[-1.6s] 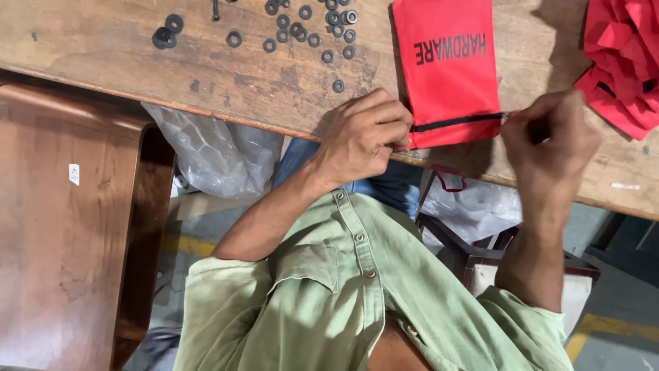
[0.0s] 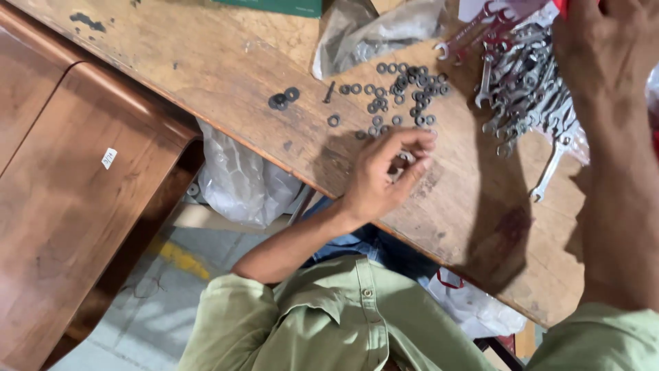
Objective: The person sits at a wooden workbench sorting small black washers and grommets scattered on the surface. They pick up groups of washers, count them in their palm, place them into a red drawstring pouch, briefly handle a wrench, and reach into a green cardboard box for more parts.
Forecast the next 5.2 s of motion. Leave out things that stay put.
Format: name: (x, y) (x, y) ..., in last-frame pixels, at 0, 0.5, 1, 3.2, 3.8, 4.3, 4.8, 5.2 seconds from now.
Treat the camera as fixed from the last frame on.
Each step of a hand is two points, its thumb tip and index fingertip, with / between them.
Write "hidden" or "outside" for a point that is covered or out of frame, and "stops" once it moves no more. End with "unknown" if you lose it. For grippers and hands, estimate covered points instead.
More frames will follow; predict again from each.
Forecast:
red HARDWARE drawstring pouch: hidden hidden hidden (580, 211) (478, 186) (466, 181) stops
silver open-end wrench: (551, 168) (551, 168) (551, 168) (551, 168) (538, 155) (532, 187) (541, 200) (495, 249)
left hand: (429, 161)/(431, 139) (426, 166)/(429, 137) (436, 171)/(443, 150) (445, 217)/(452, 204) (457, 239)/(466, 223) (451, 229)/(459, 222) (459, 231)/(460, 221) (451, 225)/(455, 219)

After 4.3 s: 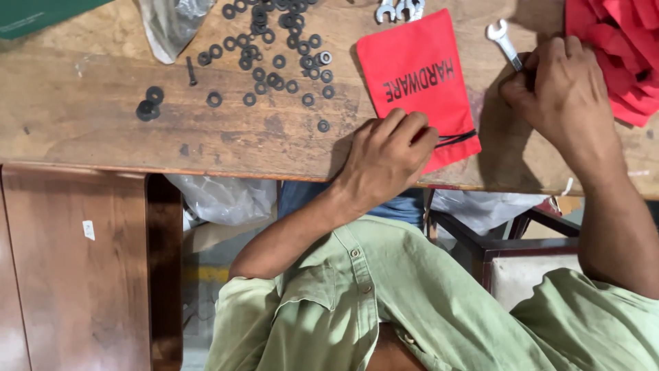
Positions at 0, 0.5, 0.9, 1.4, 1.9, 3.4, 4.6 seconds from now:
red HARDWARE drawstring pouch: (417, 90) (418, 99) (415, 98) (424, 103) (421, 109) (434, 115) (410, 116)
silver open-end wrench: (511, 53) (522, 65) (478, 152) (466, 156) (455, 153) hidden hidden
left hand: (424, 150)/(428, 140) (432, 149)/(427, 139) (423, 146)/(422, 138) (432, 140)/(425, 131) (429, 143)/(425, 134) (448, 161)/(451, 148) (377, 164)/(366, 149)
right hand: (518, 79)/(545, 70) (523, 93)/(541, 71) (509, 155)/(505, 158) (490, 161)/(484, 177) (474, 158)/(468, 168) (463, 159)/(490, 142) (447, 102)/(435, 90)

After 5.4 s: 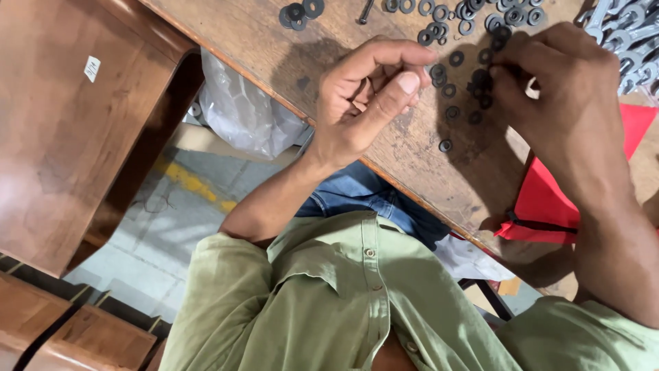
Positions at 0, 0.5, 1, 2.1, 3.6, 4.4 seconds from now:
small dark metal washer: hidden hidden hidden hidden (430, 42) (407, 79)
left hand: (410, 83)/(421, 65) (410, 78)/(421, 57) (406, 73)/(419, 52) (389, 48)/outside (396, 44)/(439, 11) (379, 39)/(437, 11)
right hand: (505, 78)/(504, 62) (482, 73)/(475, 58) (491, 29)/(489, 18) (509, 4)/outside (453, 33)/(458, 24) (441, 53)/(436, 28)

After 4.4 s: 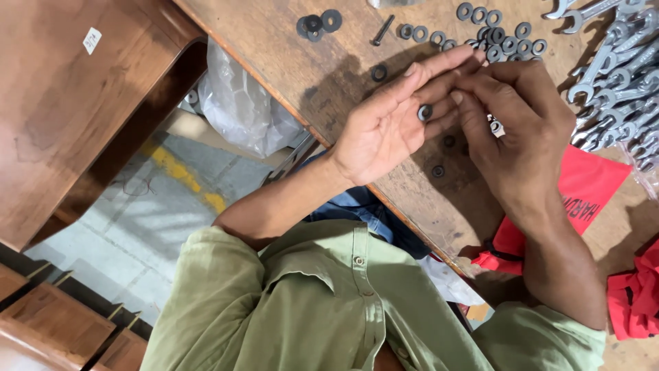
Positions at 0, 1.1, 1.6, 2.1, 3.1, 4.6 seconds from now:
small dark metal washer: (425, 112) (377, 85) (375, 80) (379, 79) (411, 97) (410, 94)
left hand: (409, 72)/(461, 58) (354, 64)/(390, 8) (349, 61)/(380, 3) (356, 62)/(384, 6) (369, 52)/(448, 24) (366, 58)/(436, 22)
right hand: (463, 96)/(465, 74) (484, 49)/(476, 27) (452, 81)/(451, 58) (472, 85)/(472, 47) (532, 62)/(530, 46) (505, 62)/(511, 50)

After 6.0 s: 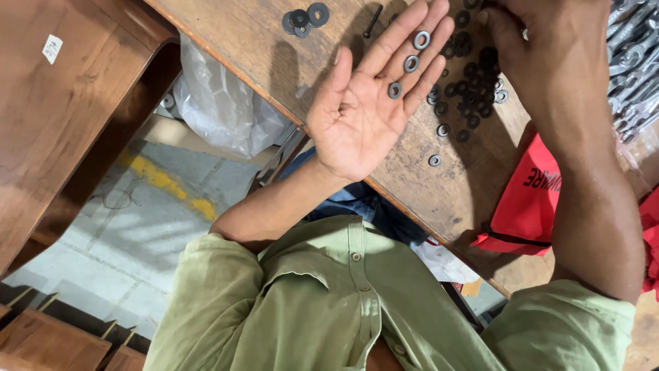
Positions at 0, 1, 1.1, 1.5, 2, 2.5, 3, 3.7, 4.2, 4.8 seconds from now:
small dark metal washer: (394, 91) (376, 82) (375, 82) (363, 84) (372, 86) (388, 91) (392, 94) (369, 91) (380, 95) (375, 92)
small dark metal washer: (411, 64) (385, 52) (383, 52) (367, 54) (380, 55) (401, 62) (405, 65) (371, 61) (387, 66) (380, 62)
small dark metal washer: (421, 40) (390, 28) (387, 26) (369, 28) (383, 30) (408, 36) (415, 40) (373, 35) (393, 41) (384, 36)
small dark metal washer: hidden hidden hidden hidden hidden (457, 46) (431, 57) (395, 45) (411, 55) (404, 49)
left hand: (340, 47)/(421, 10) (310, 59)/(379, 4) (310, 63)/(376, 5) (306, 88)/(355, 16) (321, 80)/(371, 13) (340, 67)/(404, 5) (346, 69)/(414, 6) (315, 100)/(360, 16) (330, 92)/(385, 21) (323, 91)/(371, 33)
right hand: (495, 15)/(498, 8) (510, 54)/(500, 31) (497, 52)/(481, 27) (475, 51)/(457, 31) (457, 54)/(451, 36) (476, 32)/(484, 20) (506, 28)/(512, 19) (433, 51)/(428, 36) (491, 34)/(484, 49) (488, 50)/(492, 48)

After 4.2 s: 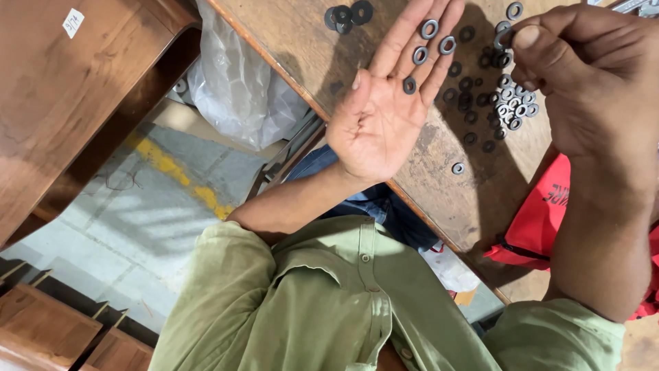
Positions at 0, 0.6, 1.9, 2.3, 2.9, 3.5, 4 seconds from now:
small dark metal washer: (409, 86) (403, 82) (421, 85) (417, 83) (421, 81) stops
small dark metal washer: (420, 56) (411, 52) (436, 55) (430, 53) (435, 51) stops
small dark metal washer: (429, 29) (419, 24) (449, 29) (443, 26) (447, 24) (448, 26) (453, 26)
small dark metal washer: (447, 45) (439, 39) (465, 49) (459, 45) (464, 44) (466, 45) (471, 48)
small dark metal washer: hidden hidden (498, 101) (489, 94) (438, 87) stops
small dark metal washer: (506, 38) (499, 50) hidden hidden hidden hidden hidden
left hand: (359, 78)/(421, 9) (350, 77)/(403, 20) (373, 62)/(441, 7) (366, 63)/(433, 6) (360, 54)/(440, 6) (353, 58)/(437, 11) (349, 47)/(443, 5)
right hand: (531, 30)/(521, 46) (518, 49)/(523, 48) (523, 104)/(506, 98) (503, 96)/(500, 90) (451, 90)/(462, 86) (529, 138)/(533, 131) (514, 159)/(519, 145)

